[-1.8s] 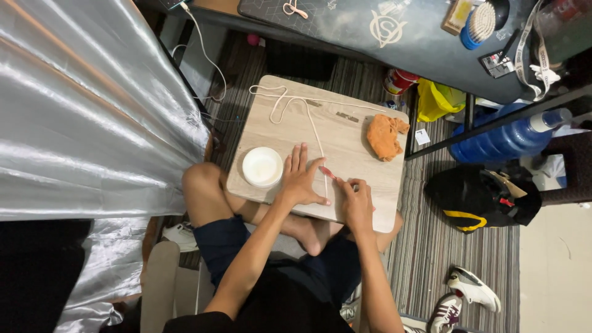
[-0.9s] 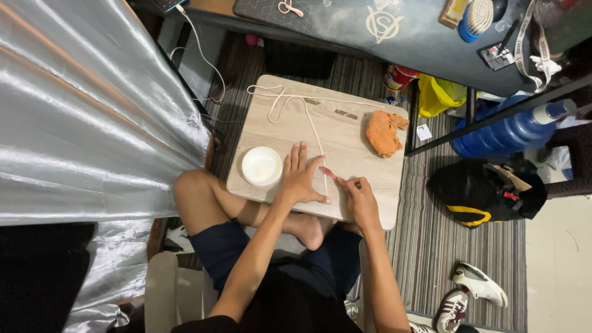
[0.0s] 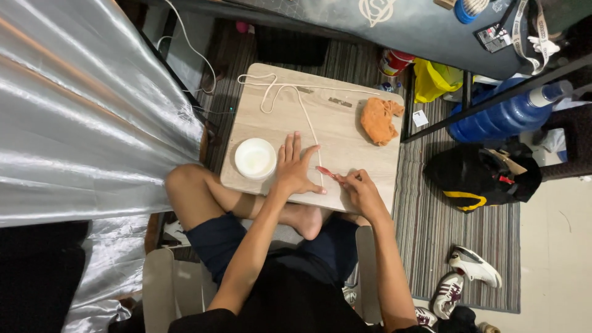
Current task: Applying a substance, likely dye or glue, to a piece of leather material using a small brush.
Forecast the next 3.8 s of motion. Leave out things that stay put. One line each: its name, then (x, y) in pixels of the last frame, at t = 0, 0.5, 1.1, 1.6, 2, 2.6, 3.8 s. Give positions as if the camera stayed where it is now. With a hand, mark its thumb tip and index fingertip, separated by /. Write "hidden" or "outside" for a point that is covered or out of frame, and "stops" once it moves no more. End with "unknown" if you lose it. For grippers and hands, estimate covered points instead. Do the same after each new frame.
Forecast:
right hand: (345, 184)/(337, 180) (344, 186)/(337, 183) (339, 182)/(332, 178) (340, 175)/(331, 170) (344, 188)/(335, 183) (340, 180)/(333, 174) (338, 173)/(333, 170)

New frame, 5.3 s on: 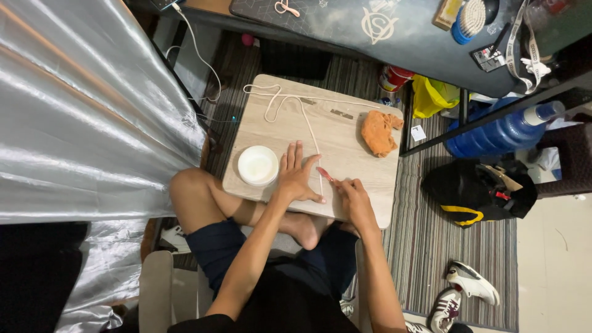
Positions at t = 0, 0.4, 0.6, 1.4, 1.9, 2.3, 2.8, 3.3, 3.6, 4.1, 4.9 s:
red toothbrush: (331, 179) (330, 179) (328, 175) (331, 183) (328, 193) (325, 179) (326, 192) stops
right hand: (341, 190)/(334, 184) (339, 188)/(334, 186) (338, 185)/(334, 184) (341, 197)/(337, 191) (340, 209)/(332, 198) (331, 195)/(328, 186) (329, 204)/(328, 198) (329, 201)/(328, 193) stops

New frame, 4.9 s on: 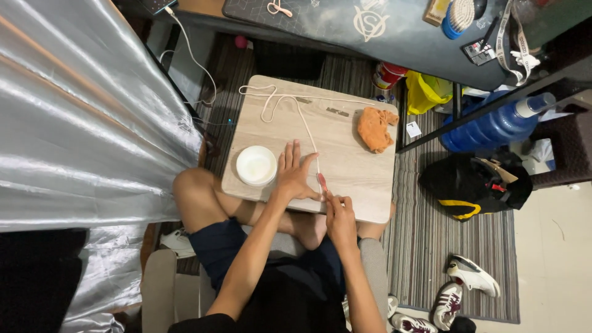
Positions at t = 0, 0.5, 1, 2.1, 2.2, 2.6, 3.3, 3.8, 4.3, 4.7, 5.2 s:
red toothbrush: (326, 190) (326, 177) (327, 186) (328, 177) (329, 184) (326, 179) (330, 171) (329, 172) (330, 183) (331, 173) (330, 168)
right hand: (329, 202)/(328, 191) (328, 188)/(327, 180) (330, 196)/(329, 188) (331, 190)/(330, 183) (333, 196)/(331, 188) (331, 191)/(329, 183) (338, 179)/(333, 171) (335, 180)/(331, 173) (337, 189)/(334, 184) (339, 180)/(337, 176) (337, 175)/(336, 171)

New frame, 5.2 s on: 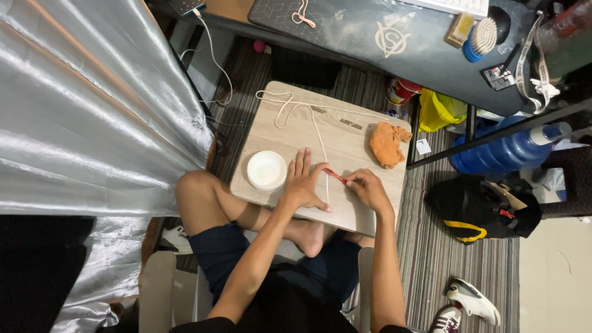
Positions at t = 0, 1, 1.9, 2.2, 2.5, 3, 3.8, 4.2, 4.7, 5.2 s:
red toothbrush: (339, 178) (337, 190) (339, 188) (338, 184) (338, 191) (339, 192) (337, 195) (338, 187) (338, 181) (338, 192)
right hand: (346, 185)/(345, 181) (345, 196)/(344, 191) (345, 194)/(344, 190) (344, 191)/(344, 187) (345, 196)/(344, 192) (346, 198)/(345, 193) (345, 201)/(344, 196) (344, 194)/(344, 191) (345, 189)/(344, 186) (346, 199)/(345, 196)

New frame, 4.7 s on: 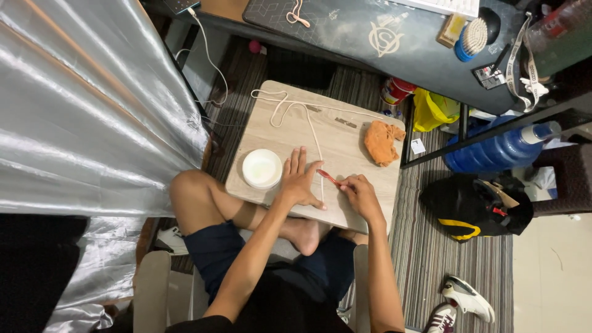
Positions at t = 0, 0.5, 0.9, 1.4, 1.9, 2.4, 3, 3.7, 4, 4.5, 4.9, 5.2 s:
red toothbrush: (333, 180) (333, 191) (332, 185) (332, 180) (331, 190) (331, 203) (328, 200) (330, 201) (332, 183) (332, 196) (332, 180) (331, 193)
right hand: (340, 188)/(339, 185) (341, 198)/(340, 195) (340, 193)/(339, 190) (338, 188)/(338, 185) (340, 197)/(339, 195) (341, 210)/(339, 206) (336, 205)/(334, 203) (340, 206)/(339, 203) (340, 189)/(338, 188) (340, 203)/(339, 201) (338, 186)/(337, 185) (337, 200)/(336, 200)

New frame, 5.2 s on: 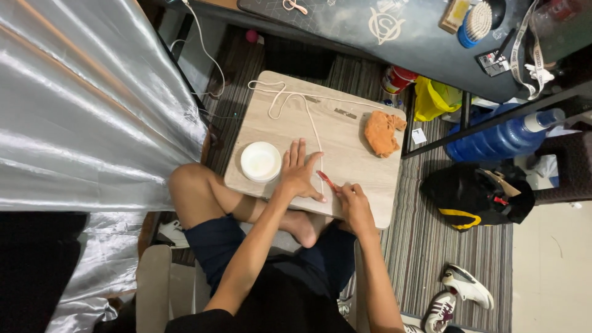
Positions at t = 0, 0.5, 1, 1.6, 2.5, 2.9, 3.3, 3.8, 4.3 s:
red toothbrush: (331, 184) (329, 173) (330, 176) (333, 179) (333, 177) (331, 177) (330, 174) (331, 185) (331, 171)
right hand: (338, 191)/(337, 192) (335, 182)/(334, 179) (338, 185)/(336, 182) (347, 191)/(339, 184) (349, 188)/(340, 184) (347, 189)/(337, 183) (348, 187)/(339, 184) (348, 194)/(339, 191) (346, 185)/(338, 177)

